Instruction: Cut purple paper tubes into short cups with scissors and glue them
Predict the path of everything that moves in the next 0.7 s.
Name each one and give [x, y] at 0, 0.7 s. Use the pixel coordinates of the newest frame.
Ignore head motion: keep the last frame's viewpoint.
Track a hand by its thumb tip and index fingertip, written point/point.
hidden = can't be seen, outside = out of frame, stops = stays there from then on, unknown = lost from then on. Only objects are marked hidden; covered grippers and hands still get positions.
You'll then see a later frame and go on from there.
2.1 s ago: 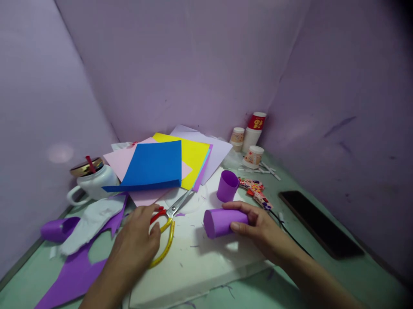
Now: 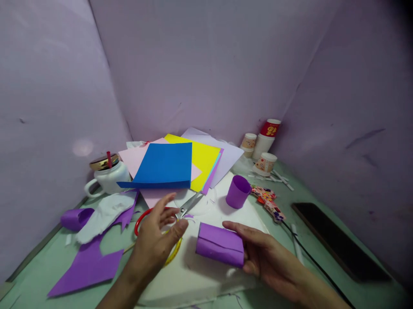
left hand: [183, 215]/[176, 203] [216, 240]/[211, 227]
right hand: [231, 227]/[221, 225] [228, 246]/[229, 230]

